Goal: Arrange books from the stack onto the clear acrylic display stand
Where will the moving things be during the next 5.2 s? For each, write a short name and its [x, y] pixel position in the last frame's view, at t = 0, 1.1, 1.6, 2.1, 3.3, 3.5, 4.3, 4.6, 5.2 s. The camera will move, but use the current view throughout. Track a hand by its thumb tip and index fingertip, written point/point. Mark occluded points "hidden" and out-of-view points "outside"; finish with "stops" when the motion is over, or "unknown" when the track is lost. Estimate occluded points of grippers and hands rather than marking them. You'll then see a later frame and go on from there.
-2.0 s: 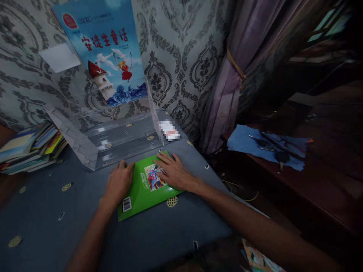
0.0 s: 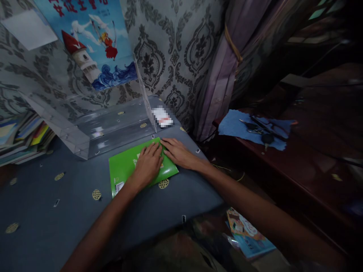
green Journey to the West book: [141, 168] [139, 168] [140, 176] [132, 187] [135, 182] [135, 182] [136, 172] stops
left hand: [163, 157]/[164, 148] [164, 173]/[167, 161] [164, 195]/[165, 180] [81, 177]/[118, 155] [164, 165]/[157, 167] [167, 165]/[159, 166] [163, 157]/[158, 160] [163, 154]/[158, 158] [112, 157]/[115, 152]
right hand: [164, 151]/[158, 142] [175, 164]/[170, 151] unknown

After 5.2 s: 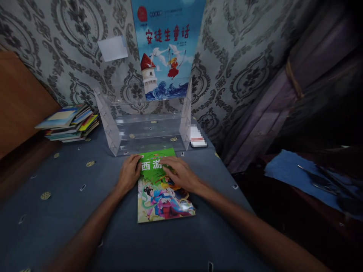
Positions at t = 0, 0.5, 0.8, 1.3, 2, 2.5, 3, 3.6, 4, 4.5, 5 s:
left hand: [139, 162]/[143, 157] [140, 162]/[144, 158] [147, 161]/[150, 158] [156, 159]/[160, 158] [163, 157]/[172, 150] [163, 157]/[172, 151] [164, 165]/[176, 161] [172, 185]/[185, 183] [179, 204]/[191, 206] [180, 218]/[195, 214] [179, 218]/[195, 213]
right hand: [164, 168]/[157, 164] [166, 160]/[160, 156] [170, 158]/[164, 155] [176, 151]/[170, 150] [179, 148]/[173, 146] [178, 150]/[172, 147] [177, 151]/[172, 148] [177, 153]/[171, 149] [176, 158]/[169, 153] [178, 179]/[172, 169] [180, 181]/[172, 171]

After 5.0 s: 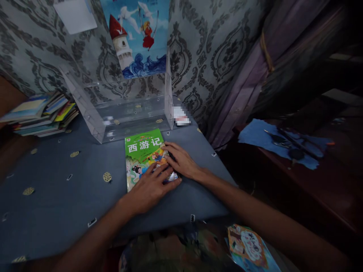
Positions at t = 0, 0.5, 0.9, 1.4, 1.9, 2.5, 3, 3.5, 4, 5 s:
left hand: [167, 187]/[180, 180] [169, 190]/[178, 181] [170, 193]/[174, 184] [148, 202]/[157, 189] [132, 201]/[143, 193] [139, 183]/[143, 177] [144, 175]/[146, 161] [143, 173]/[146, 159] [139, 152]/[137, 143] [136, 148]/[135, 141]
right hand: [166, 156]/[158, 148] [166, 156]/[158, 149] [163, 159]/[159, 149] [161, 184]/[155, 161] [162, 188]/[155, 161] [161, 184]/[155, 162] [148, 180]/[144, 163] [150, 159]/[147, 147] [150, 147]/[152, 135] [157, 144]/[155, 135]

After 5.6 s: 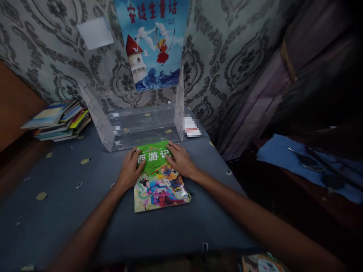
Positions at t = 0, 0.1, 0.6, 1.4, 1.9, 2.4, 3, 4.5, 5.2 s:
left hand: [143, 159]/[142, 151] [143, 159]/[142, 151] [136, 157]/[138, 151] [137, 158]/[138, 151] stops
right hand: [166, 156]/[164, 147] [165, 156]/[164, 146] [171, 165]/[167, 156] [171, 168]/[167, 158] [170, 170]/[167, 158] [169, 172]/[166, 157] [162, 187]/[167, 156] [168, 170]/[167, 155] [163, 156]/[161, 145]

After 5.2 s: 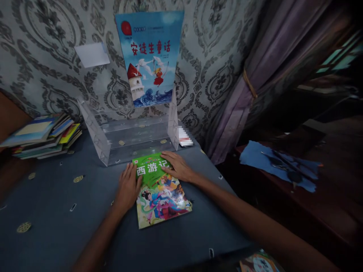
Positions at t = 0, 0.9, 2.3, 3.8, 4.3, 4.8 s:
green Journey to the West book: [159, 188] [158, 187] [145, 196] [142, 194] [151, 187] [153, 182]
left hand: [140, 175]/[138, 166] [173, 174]/[170, 162] [170, 176]/[164, 172] [134, 238]/[144, 196] [163, 222]/[159, 193] [168, 214]/[164, 194]
right hand: [162, 167]/[159, 156] [169, 157]/[161, 152] [172, 153]/[166, 159] [169, 163]/[174, 172] [169, 159]/[167, 163] [168, 162]/[163, 163]

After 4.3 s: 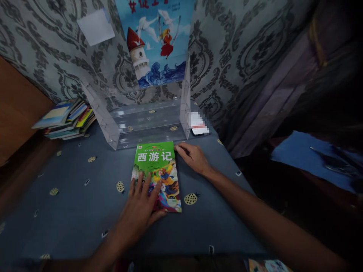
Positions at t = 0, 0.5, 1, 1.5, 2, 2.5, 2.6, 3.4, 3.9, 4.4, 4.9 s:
left hand: [164, 209]/[161, 181] [169, 203]/[167, 183] [166, 201]/[170, 187] [168, 203]/[169, 187] [163, 197]/[165, 184] [148, 164]/[145, 154] [146, 162]/[142, 152] [146, 162]/[143, 152] [144, 161]/[142, 151] [138, 158]/[138, 155] [137, 157]/[138, 155]
right hand: [175, 147]/[173, 151] [173, 151]/[169, 151] [178, 179]/[173, 184] [176, 204]/[170, 192] [173, 199]/[167, 181] [161, 154]/[161, 144] [162, 154]/[162, 144] [163, 173]/[164, 156] [161, 188]/[162, 163] [160, 188]/[163, 163] [173, 168]/[177, 150]

